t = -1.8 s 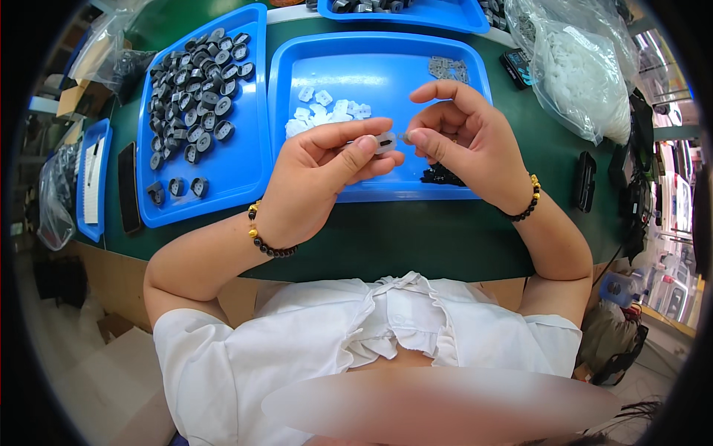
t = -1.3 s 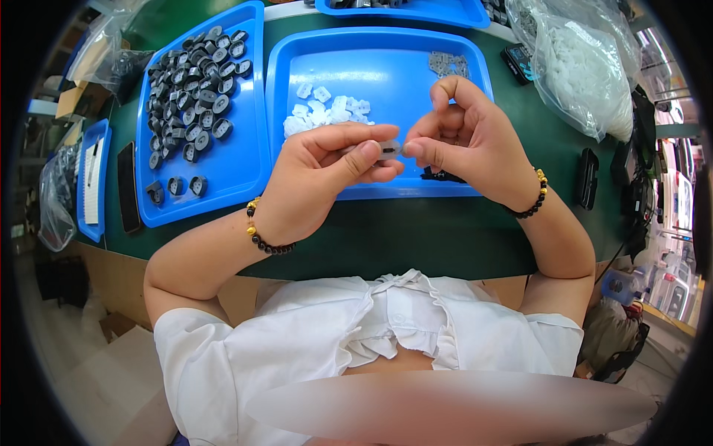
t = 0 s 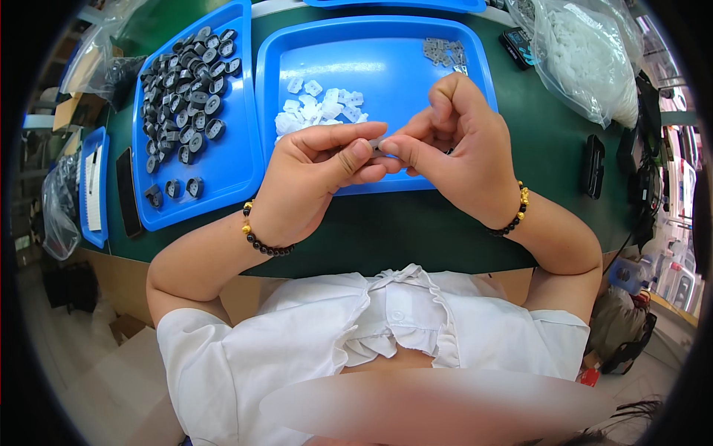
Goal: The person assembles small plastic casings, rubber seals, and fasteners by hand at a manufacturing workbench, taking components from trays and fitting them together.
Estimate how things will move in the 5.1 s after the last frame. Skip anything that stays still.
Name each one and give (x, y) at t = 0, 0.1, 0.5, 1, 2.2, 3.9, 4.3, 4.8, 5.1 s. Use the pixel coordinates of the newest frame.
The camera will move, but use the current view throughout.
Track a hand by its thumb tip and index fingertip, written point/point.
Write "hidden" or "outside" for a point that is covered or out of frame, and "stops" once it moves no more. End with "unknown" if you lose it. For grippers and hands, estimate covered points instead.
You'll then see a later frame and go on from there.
handful of grey plastic casings: hidden hidden hidden hidden outside outside outside (360, 50) (359, 55)
left hand: (363, 147)/(382, 129) (362, 145)/(382, 126) (360, 145)/(380, 129) (362, 140)/(376, 122) (374, 160)/(382, 143) (389, 183)/(396, 165) (393, 191)/(402, 174) (389, 188)/(400, 172) (391, 182)/(398, 165)
right hand: (394, 144)/(431, 118) (395, 141)/(426, 116) (388, 149)/(408, 135) (399, 74)/(398, 66) outside outside outside (358, 57)/(338, 53) (360, 47)/(344, 35)

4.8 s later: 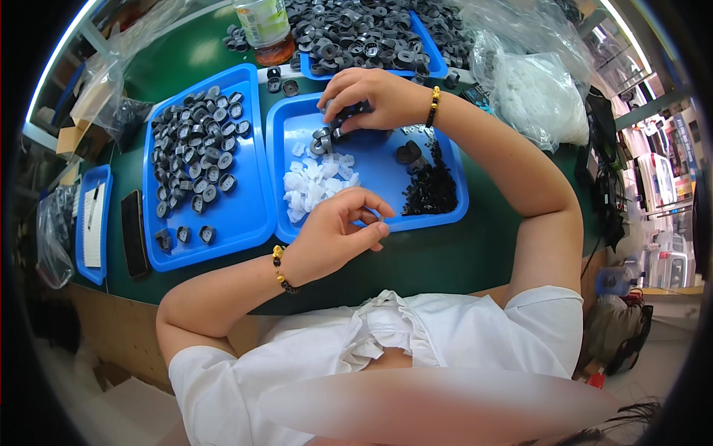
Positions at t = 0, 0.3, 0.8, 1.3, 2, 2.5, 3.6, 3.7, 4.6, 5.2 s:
white plastic insert with black pin: hidden hidden hidden (362, 185) (367, 183) (380, 201) hidden hidden hidden hidden
grey round plastic casing: hidden hidden (378, 159) (415, 167) (388, 183) (388, 201) (383, 229) (385, 229) (382, 237) (218, 141)
left hand: (381, 229)/(389, 216) (382, 225)/(386, 211) (348, 181)/(352, 167) (346, 185)/(361, 164) (355, 186)/(357, 171) (368, 205)/(366, 194) (381, 230)/(381, 224) (380, 230)/(382, 223) (361, 247)/(360, 246) (203, 155)/(220, 134)
right hand: (349, 124)/(334, 121) (352, 116)/(339, 106) (375, 177)/(359, 146) (431, 170)/(396, 141) (396, 190)/(378, 170) (390, 215)/(385, 186) (388, 236)/(367, 218) (388, 238)/(368, 217) (387, 260)/(390, 198) (419, 140)/(419, 120)

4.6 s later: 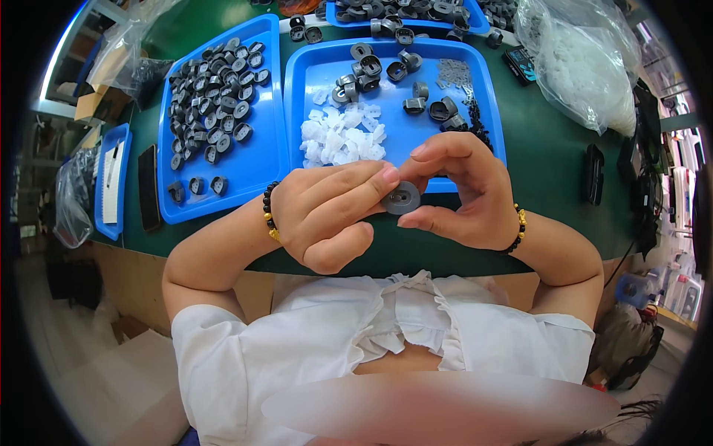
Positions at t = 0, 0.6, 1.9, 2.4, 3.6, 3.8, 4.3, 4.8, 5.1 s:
grey round plastic casing: (401, 197) (228, 88) hidden hidden hidden hidden hidden hidden hidden
white plastic insert: hidden hidden (390, 158) (395, 165) (387, 155) (389, 158) (383, 159) (388, 162) (374, 154)
small black pin: hidden hidden hidden hidden (391, 165) (390, 164) (385, 160) (379, 156) (376, 153)
left hand: (376, 207)/(374, 206) (212, 103)/(230, 81) (383, 155)/(393, 136) (389, 168)/(397, 156) (380, 167)/(390, 139) (382, 170)/(384, 135) (376, 169)/(379, 148) (379, 170)/(381, 147) (374, 161)/(384, 142)
right hand: (405, 225)/(415, 153) (454, 94)/(455, 73) (440, 125)/(442, 121) (407, 166)/(402, 149) (404, 164)/(409, 156) (403, 166)/(408, 158) (397, 162)/(406, 153) (399, 173)/(403, 166) (469, 82)/(468, 76)

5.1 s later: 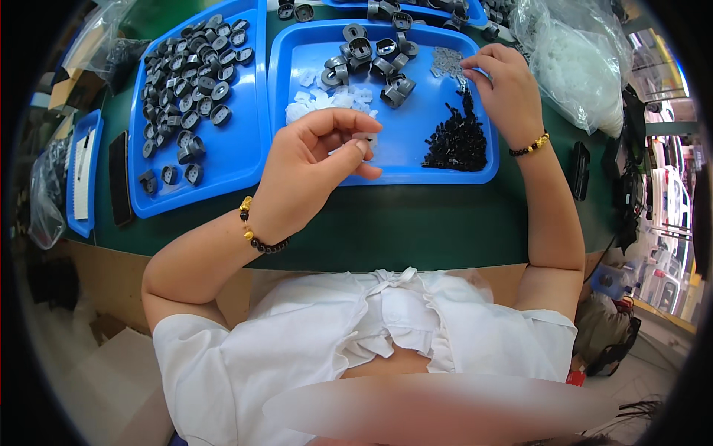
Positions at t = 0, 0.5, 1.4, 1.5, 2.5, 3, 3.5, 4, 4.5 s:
white plastic insert: (365, 140) (374, 140) (387, 144) (387, 146) (386, 151) (385, 160) (383, 159) (385, 157) (389, 192)
small black pin: (368, 139) (376, 140) (387, 145) (387, 147) (386, 152) (384, 161) hidden hidden hidden
small metal spring clip: hidden hidden (397, 133) (398, 135) (398, 150) hidden hidden hidden hidden
left hand: (365, 148)/(376, 129) (370, 149)/(381, 129) (369, 148)/(384, 129) (369, 150)/(385, 130) (368, 151)/(383, 132) (370, 157)/(383, 145) (371, 158)/(383, 143) (372, 158)/(383, 145) (385, 187)/(390, 184)
right hand: (463, 72)/(463, 65) (459, 65)/(461, 58) (412, 139)/(404, 123) (411, 141)/(404, 126) (413, 157)/(403, 140) (407, 164)/(406, 141) (401, 161)/(401, 144) (405, 161)/(398, 148) (423, 130)/(415, 112)

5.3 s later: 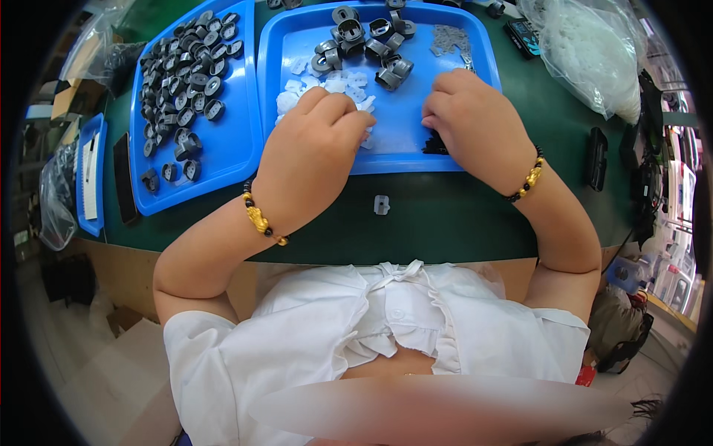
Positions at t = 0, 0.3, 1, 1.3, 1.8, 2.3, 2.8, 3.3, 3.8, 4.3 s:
white plastic insert: hidden (367, 125) (372, 151) (369, 149) (370, 147) (374, 147) (379, 131) (372, 142) (374, 143) (364, 137)
small black pin: hidden hidden hidden (393, 129) (379, 142) (380, 142) (380, 135) hidden hidden hidden
left hand: (354, 134)/(366, 122) (355, 123)/(372, 110) (369, 147)/(371, 136) (375, 145)/(383, 132) (370, 154)/(369, 142) (370, 154)/(370, 144) (364, 144)/(373, 122) (362, 152)/(363, 132) (363, 153)/(363, 133) (361, 145)/(366, 122)
right hand: (438, 121)/(436, 116) (435, 121)/(432, 116) (417, 121)/(407, 108) (403, 126)/(399, 89) (395, 146)/(395, 137) (396, 149)/(396, 141) (399, 140)/(404, 133) (391, 143)/(398, 134) (391, 154)/(390, 146) (472, 57)/(476, 54)

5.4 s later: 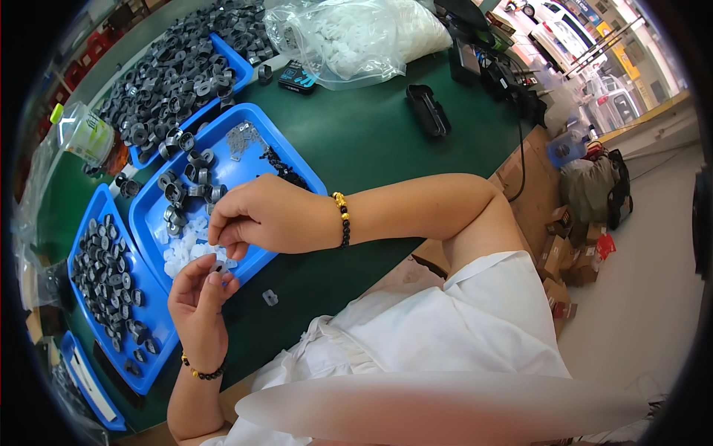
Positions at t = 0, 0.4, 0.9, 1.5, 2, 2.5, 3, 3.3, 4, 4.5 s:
white plastic insert: (221, 266) (219, 268) (229, 260) (226, 262) (229, 265) (232, 267) (231, 267) (232, 267) (282, 302) (282, 301)
small metal spring clip: hidden (217, 257) (232, 255) (233, 256) (233, 260) hidden hidden hidden hidden hidden
left hand: (214, 275)/(210, 255) (213, 278)/(211, 255) (214, 275)/(219, 250) (210, 278)/(217, 253) (211, 278)/(220, 254) (218, 281)/(224, 255) (217, 279)/(223, 254) (218, 277)/(223, 255) (269, 306)/(274, 296) (225, 267)/(224, 256)
right hand: (231, 249)/(221, 248) (232, 258)/(226, 252) (234, 256)/(239, 253) (234, 255)/(243, 254) (233, 259)/(242, 256) (233, 266)/(245, 262) (232, 266)/(245, 261) (235, 263)/(247, 258) (241, 189)/(241, 181) (260, 161)/(258, 163)

